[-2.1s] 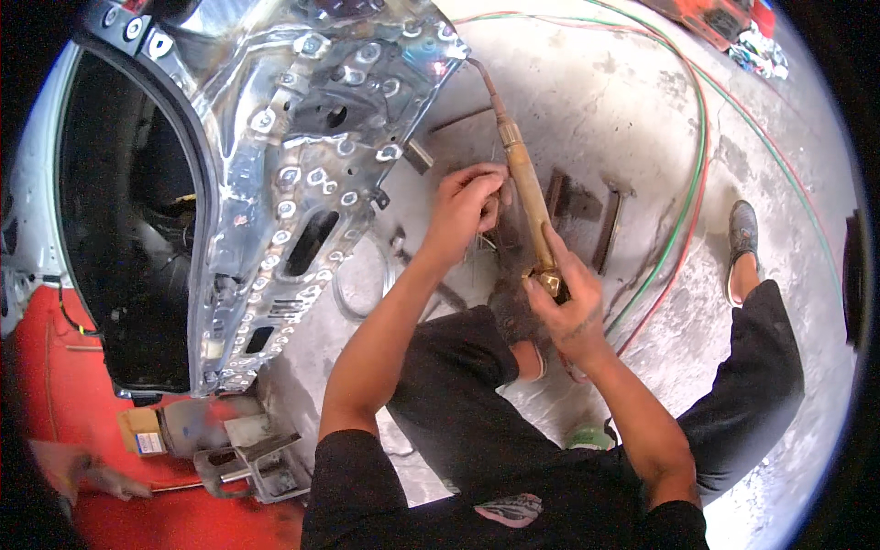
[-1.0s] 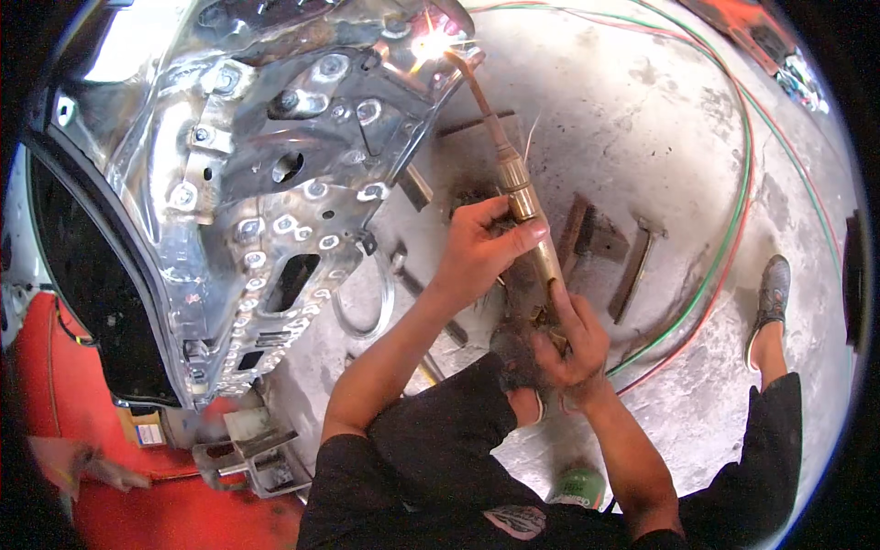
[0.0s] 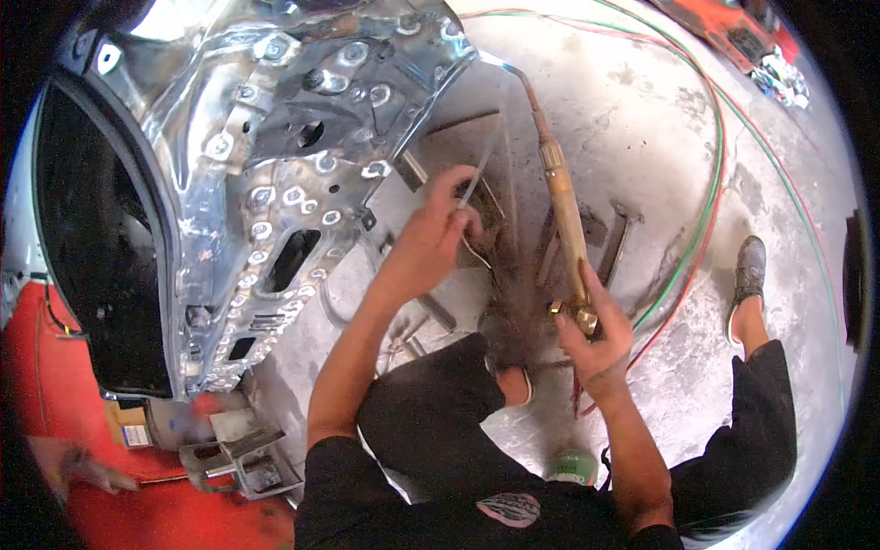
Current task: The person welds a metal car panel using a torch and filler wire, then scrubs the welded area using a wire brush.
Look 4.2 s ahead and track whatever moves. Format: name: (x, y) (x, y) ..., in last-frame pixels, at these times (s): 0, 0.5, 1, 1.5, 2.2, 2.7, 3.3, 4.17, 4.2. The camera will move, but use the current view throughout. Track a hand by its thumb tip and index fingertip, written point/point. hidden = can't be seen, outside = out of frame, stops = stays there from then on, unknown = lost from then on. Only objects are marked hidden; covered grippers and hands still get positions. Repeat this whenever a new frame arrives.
brass gas welding torch: (564, 206) (545, 201) (543, 201) (545, 204) (543, 202) (542, 201) (542, 203) (552, 203) (552, 203)
thin filler wire: (478, 172) (427, 153) (427, 155) (430, 155) (430, 153) (429, 152) (430, 153) (492, 234) (496, 239)
left hand: (475, 214)/(483, 194) (399, 219)/(406, 199) (394, 226)/(400, 207) (397, 221)/(403, 204) (398, 222)/(403, 204) (399, 219)/(405, 202) (399, 217)/(404, 200) (451, 252)/(456, 245) (459, 257)/(462, 250)
right hand: (564, 320)/(588, 260) (558, 309)/(567, 238) (550, 302)/(561, 232) (552, 301)/(562, 232) unknown

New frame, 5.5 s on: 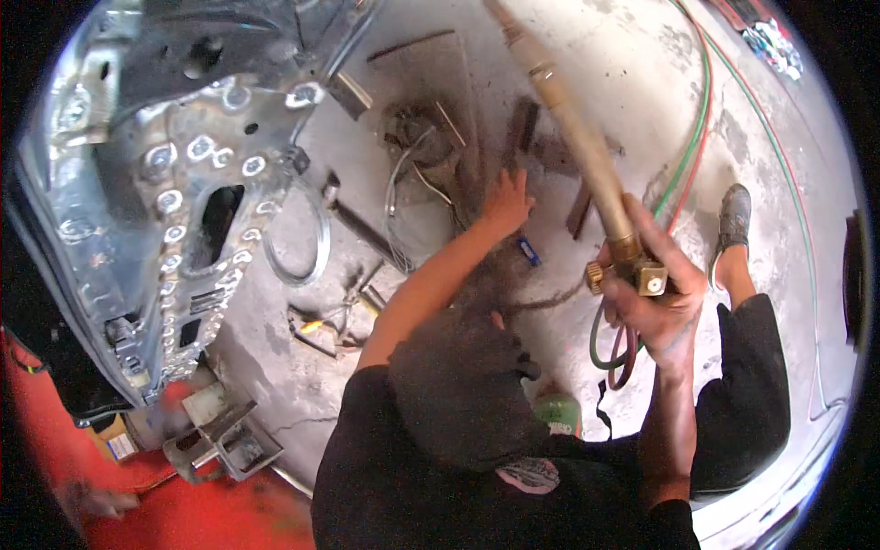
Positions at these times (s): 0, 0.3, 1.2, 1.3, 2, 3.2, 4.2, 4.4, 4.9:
brass gas welding torch: (577, 137) (577, 131) (526, 117) (525, 117) (533, 123) (678, 125) (509, 189) (494, 179) (488, 180)
wooden-handled wire brush: (524, 131) (540, 170) (388, 144) (379, 140) (384, 120) (393, 19) (354, 199) (330, 213) (342, 201)
left hand: (527, 194)/(517, 168) (520, 193)/(508, 166) (398, 215)/(382, 201) (392, 210)/(376, 194) (387, 197)/(368, 175) (396, 89)/(375, 98) (344, 274)/(339, 258) (331, 277)/(328, 267) (337, 268)/(334, 257)
right hand: (604, 285)/(628, 200) (600, 300)/(621, 214) (564, 255)/(575, 178) (561, 258)/(569, 180) (557, 260)/(563, 186) (674, 263)/(688, 190) (526, 301)/(532, 228) (519, 296)/(521, 223) (513, 295)/(520, 221)

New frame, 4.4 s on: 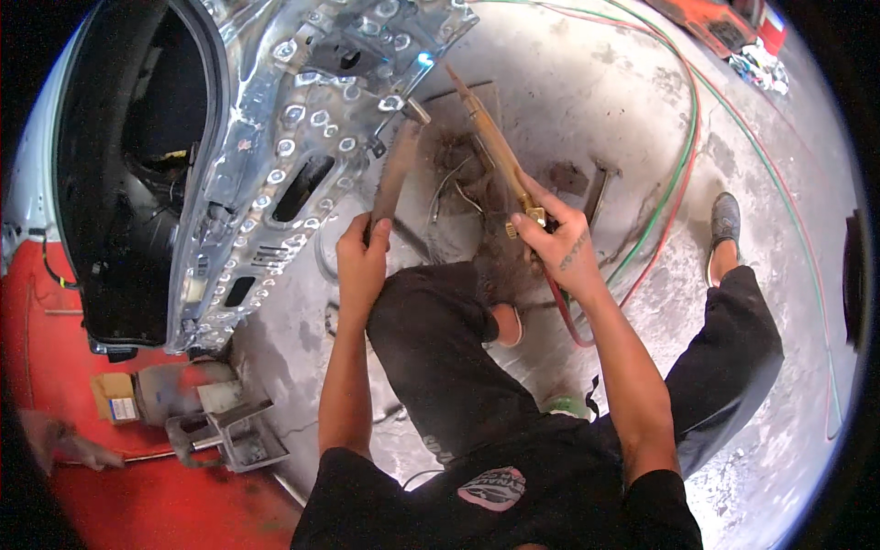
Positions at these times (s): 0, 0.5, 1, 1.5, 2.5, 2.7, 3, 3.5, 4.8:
wooden-handled wire brush: (395, 176) (403, 172) (407, 171) (410, 172) stops

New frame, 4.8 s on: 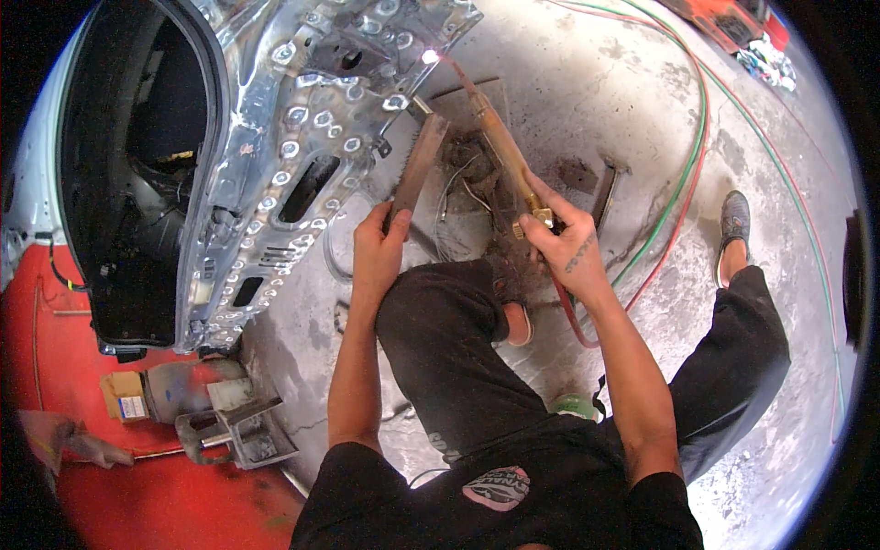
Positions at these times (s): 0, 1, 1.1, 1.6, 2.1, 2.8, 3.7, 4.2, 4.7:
brass gas welding torch: (503, 148) (504, 150) (504, 148) (602, 139) (629, 139) (691, 215) (705, 209) (697, 198) (675, 188)
wooden-handled wire brush: (418, 165) (414, 160) (414, 155) (433, 89) (471, 131) (462, 85) (467, 78) (455, 93) (457, 101)
left hand: (406, 213)/(402, 212) (405, 210)/(398, 207) (405, 206)/(398, 200) (413, 137)/(396, 132) (468, 155)/(465, 156) (446, 92)/(471, 94) (439, 77)/(474, 82) (440, 83)/(470, 87) (443, 103)/(476, 110)
right hand: (524, 221)/(525, 178) (523, 223)/(526, 178) (525, 223)/(528, 177) (608, 211)/(615, 173) (640, 213)/(648, 177) (698, 276)/(705, 247) (708, 277)/(716, 248) (700, 275)/(710, 244) (680, 266)/(691, 229)

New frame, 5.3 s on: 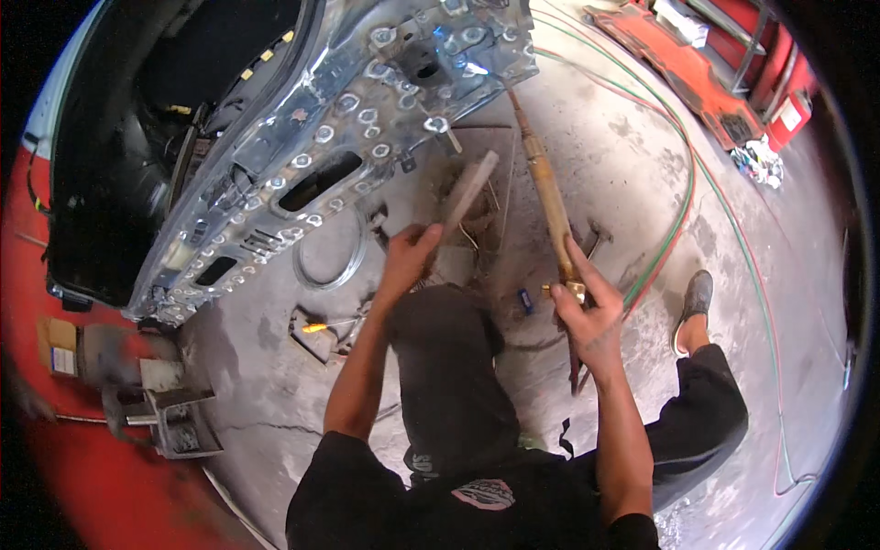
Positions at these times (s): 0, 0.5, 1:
brass gas welding torch: (547, 197) (526, 172) (521, 172)
wooden-handled wire brush: (462, 197) (430, 193) (426, 195)
left hand: (437, 226)/(437, 240) (407, 246)/(401, 243) (405, 242)/(400, 243)
right hand: (556, 292)/(570, 243) (533, 260)/(548, 212) (529, 258)/(541, 211)

